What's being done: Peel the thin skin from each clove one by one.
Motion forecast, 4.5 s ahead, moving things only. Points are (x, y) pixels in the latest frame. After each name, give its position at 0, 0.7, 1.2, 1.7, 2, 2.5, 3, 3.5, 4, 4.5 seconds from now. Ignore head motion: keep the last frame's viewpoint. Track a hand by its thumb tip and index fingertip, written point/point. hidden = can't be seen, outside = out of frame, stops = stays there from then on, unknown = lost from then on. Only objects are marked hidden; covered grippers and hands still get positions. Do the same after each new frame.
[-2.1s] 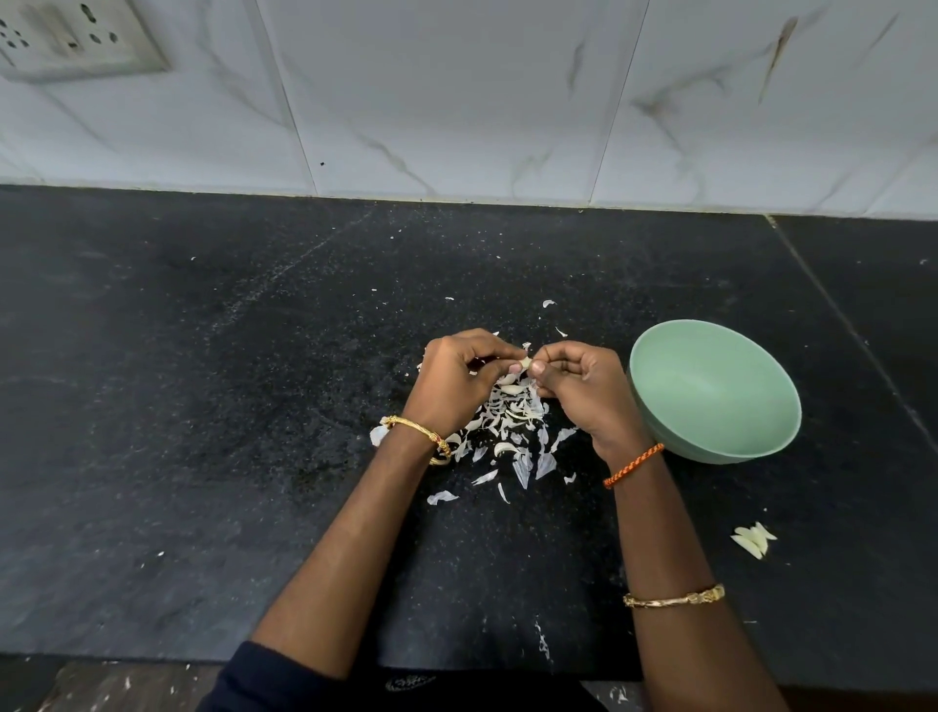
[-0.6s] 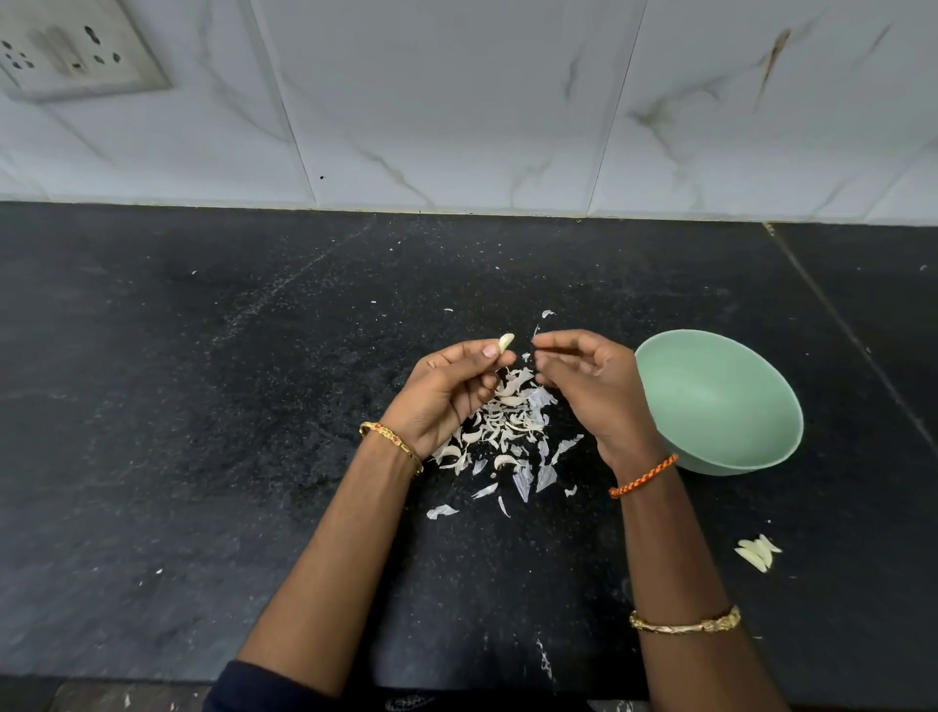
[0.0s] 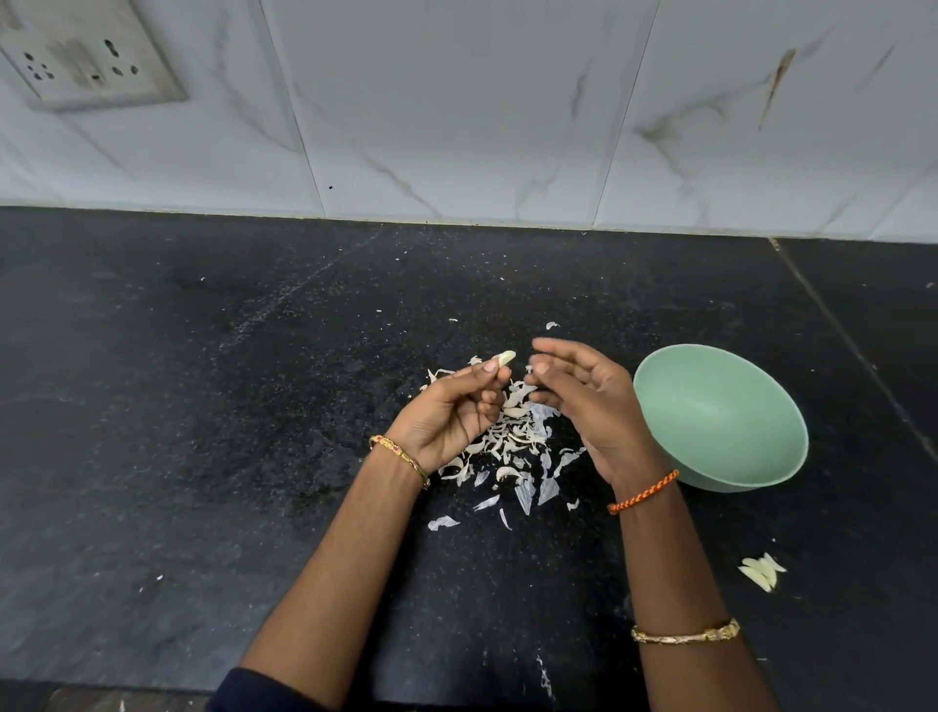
garlic clove: (504, 358) (530, 366) (517, 369) (520, 377) (543, 390) (537, 415) (794, 551) (776, 558) stops
left hand: (498, 371)/(513, 364) (526, 372)/(526, 365) (512, 371)/(522, 365) (516, 381)/(519, 382) (499, 376)/(509, 389) (526, 410)/(522, 425) (727, 572)/(714, 528) (745, 558)/(736, 547) (464, 453)/(469, 443) (454, 410)/(463, 409)
right hand: (532, 371)/(532, 348) (535, 378)/(528, 354) (540, 379)/(538, 365) (527, 386)/(522, 371) (538, 386)/(529, 396) (544, 418)/(529, 419) (805, 553)/(792, 535) (800, 545)/(788, 534) (520, 448)/(506, 445) (478, 421)/(479, 430)

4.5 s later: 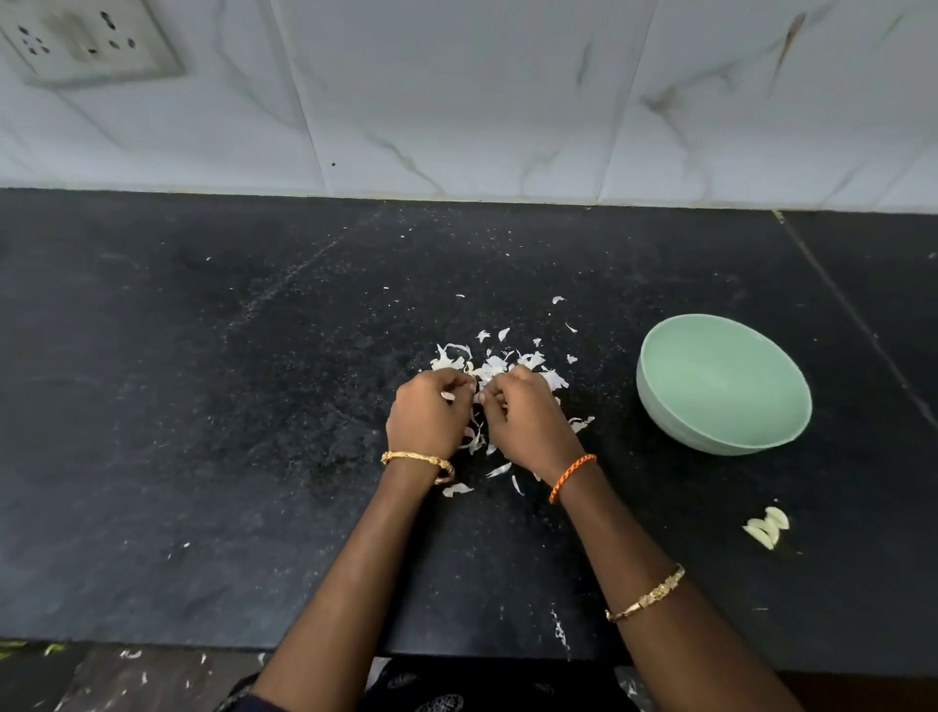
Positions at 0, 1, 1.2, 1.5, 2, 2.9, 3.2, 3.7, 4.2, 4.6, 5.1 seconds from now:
garlic clove: hidden (511, 326) (512, 330) (516, 326) (524, 335) (530, 329) (531, 334) (531, 344) (556, 331) (560, 325) (539, 346)
left hand: (464, 383)/(473, 382) (504, 326)/(506, 328) (504, 331)/(507, 331) (509, 328)/(512, 326) (518, 337)/(519, 332) (508, 336)/(509, 344) (522, 328)/(506, 348) (524, 344)/(523, 348) (486, 333)/(479, 352) (486, 331)/(469, 342) (531, 351)/(536, 341)
right hand: (488, 393)/(489, 402) (509, 333)/(509, 321) (510, 338)/(509, 328) (515, 335)/(513, 328) (524, 341)/(521, 332) (523, 338)/(525, 325) (528, 342)/(526, 326) (532, 354)/(530, 332) (553, 338)/(546, 321) (557, 339)/(558, 319) (539, 355)/(543, 349)

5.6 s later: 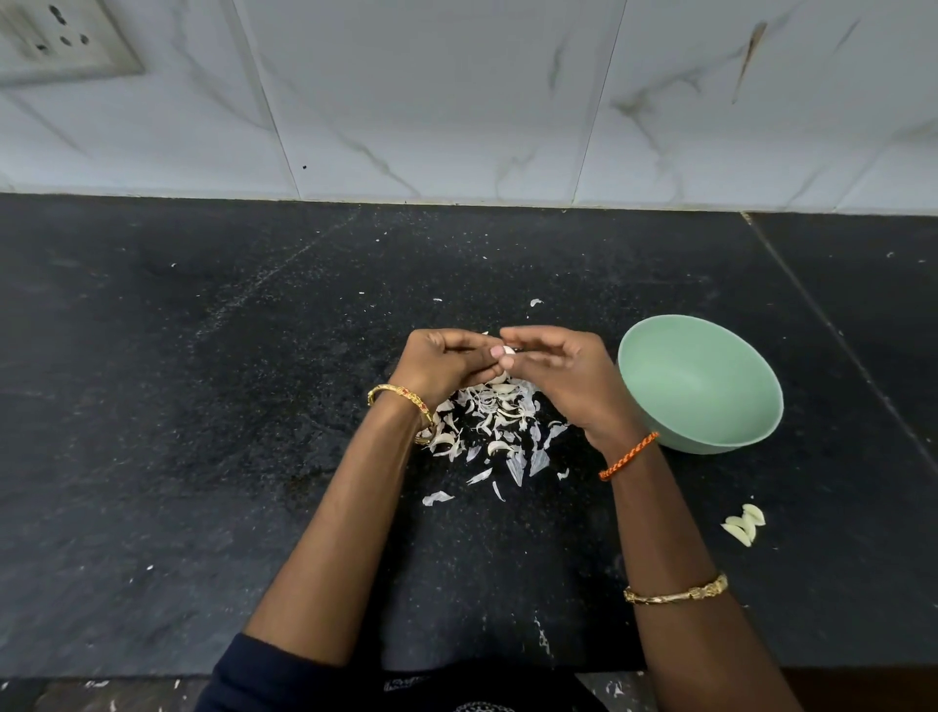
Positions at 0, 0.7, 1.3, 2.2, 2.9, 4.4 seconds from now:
garlic clove: (509, 351) (505, 351) (511, 361) (536, 327) (523, 343) (524, 345)
left hand: (499, 356)/(503, 350) (498, 352)/(500, 354) (508, 359)/(499, 363) (498, 349)/(497, 374) (519, 346)/(514, 346) (485, 350)/(491, 376)
right hand: (503, 359)/(501, 334) (507, 359)/(508, 348) (510, 366)/(508, 356) (538, 329)/(527, 320) (521, 349)/(520, 329) (523, 353)/(518, 332)

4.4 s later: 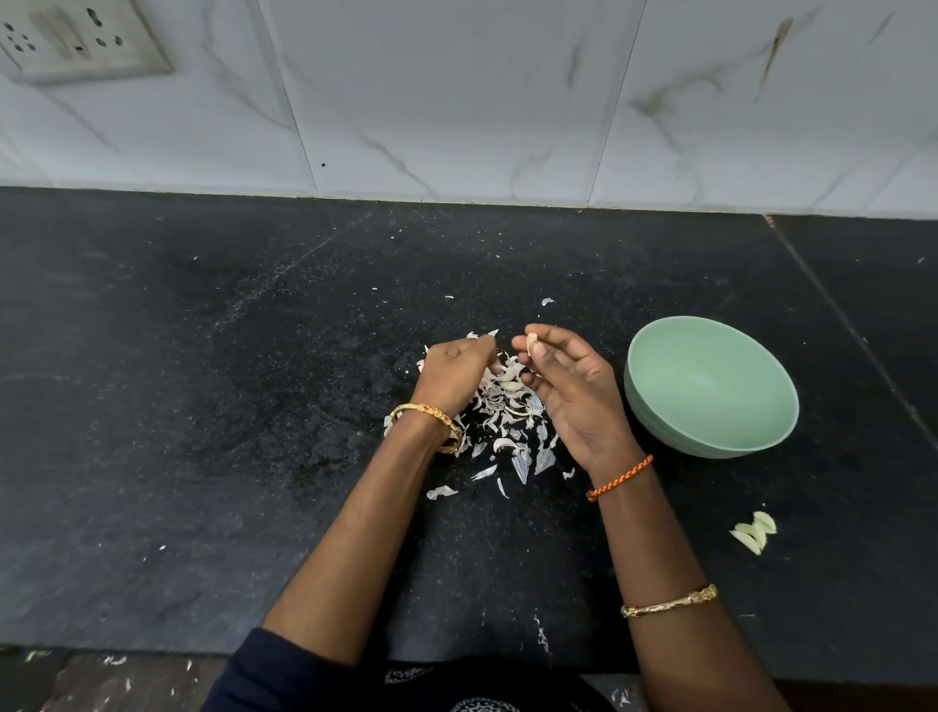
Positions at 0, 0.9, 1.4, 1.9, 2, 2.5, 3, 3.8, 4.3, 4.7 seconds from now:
garlic clove: (532, 342) (526, 347) (527, 352) (527, 345) (527, 351) (528, 361) (542, 352) (533, 350) (524, 357) (519, 362)
left hand: (493, 347)/(498, 372) (519, 353)/(523, 346) (522, 357)/(515, 360) (525, 354)/(509, 356) (529, 355)/(511, 358) (484, 337)/(476, 341) (527, 354)/(531, 349) (532, 363)/(523, 363) (517, 353)/(526, 340) (511, 358)/(517, 357)
right hand: (531, 351)/(527, 330) (533, 351)/(535, 336) (531, 348)/(531, 342) (523, 352)/(523, 335) (525, 356)/(522, 339) (535, 364)/(519, 348) (548, 358)/(533, 341) (536, 361)/(530, 344) (527, 359)/(521, 349) (526, 370)/(523, 354)

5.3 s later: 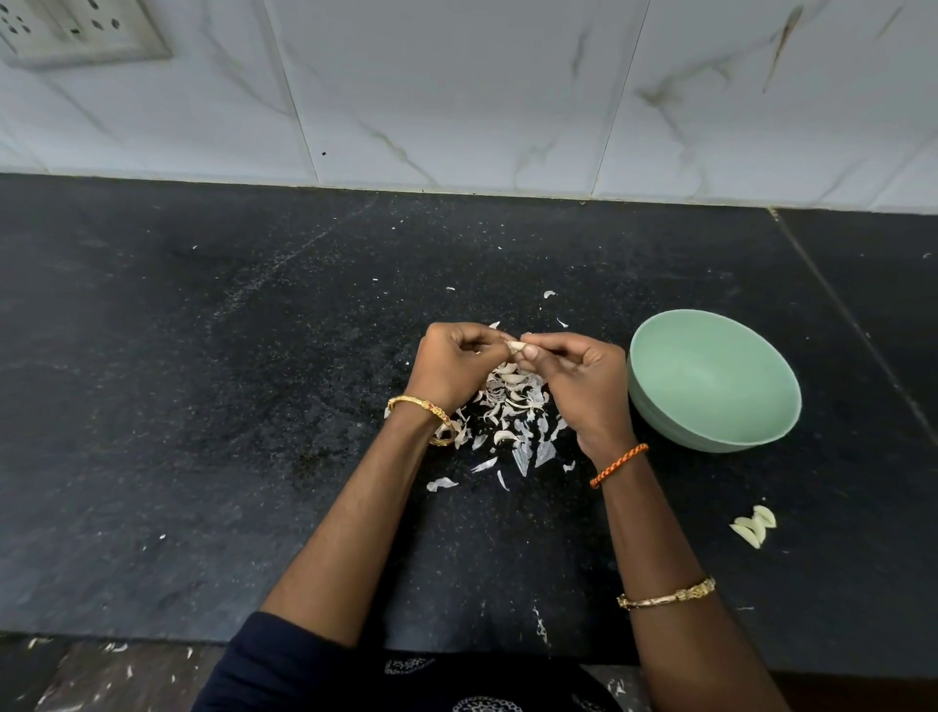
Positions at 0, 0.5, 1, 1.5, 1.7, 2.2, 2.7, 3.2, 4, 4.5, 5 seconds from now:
garlic clove: (516, 346) (529, 340) (529, 340) (525, 343) (527, 341) (537, 337) (538, 342) (527, 347) (519, 351) (527, 342) (519, 346)
left hand: (507, 345)/(516, 347) (518, 356)/(509, 368) (523, 345)/(529, 343) (525, 348)/(524, 349) (521, 345)/(522, 347) (504, 329)/(499, 352) (519, 343)/(527, 335) (517, 350)/(522, 340) (514, 348)/(519, 344) (516, 343)/(516, 342) (507, 346)/(511, 356)

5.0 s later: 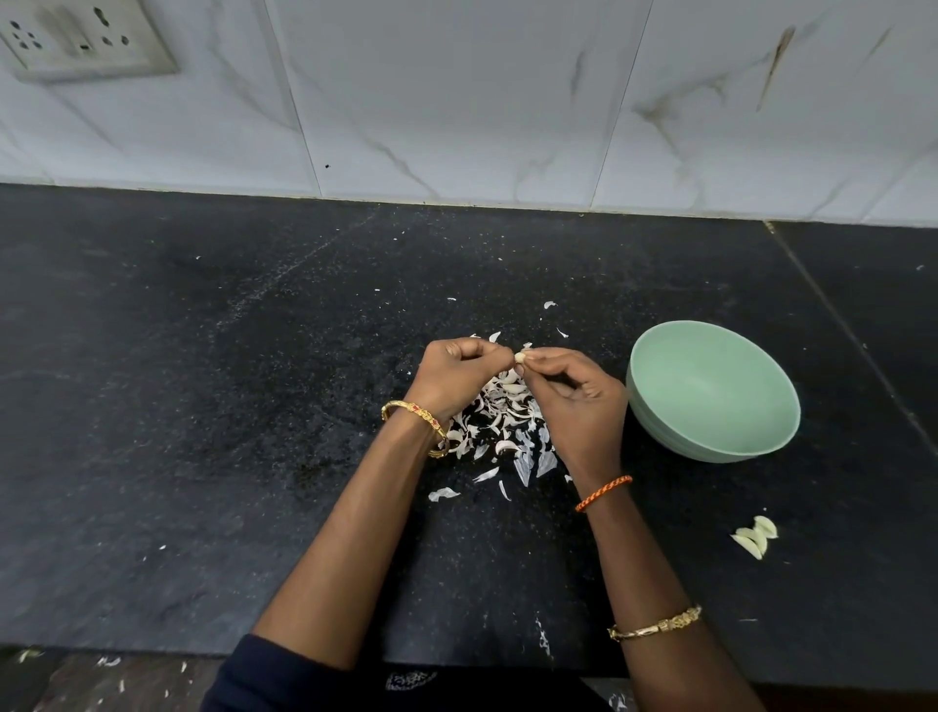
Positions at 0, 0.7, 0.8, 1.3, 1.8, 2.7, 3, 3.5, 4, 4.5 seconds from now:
garlic clove: (520, 357) (528, 348) (525, 353) (524, 351) (533, 353) (526, 354) (525, 360) (539, 352) (534, 357) (535, 379)
left hand: (509, 357)/(513, 366) (527, 332)/(517, 354) (525, 341)/(520, 350) (517, 354)/(523, 348) (529, 358)/(532, 351) (521, 350)/(523, 344) (520, 350)/(498, 328) (523, 357)/(520, 335) (527, 350)/(530, 342) (515, 373)/(522, 382)
right hand: (522, 372)/(527, 358) (524, 361)/(530, 345) (523, 363)/(529, 348) (527, 360)/(528, 356) (535, 357)/(534, 340) (522, 369)/(527, 350) (533, 365)/(527, 350) (547, 359)/(541, 347) (537, 365)/(523, 344) (540, 388)/(538, 377)

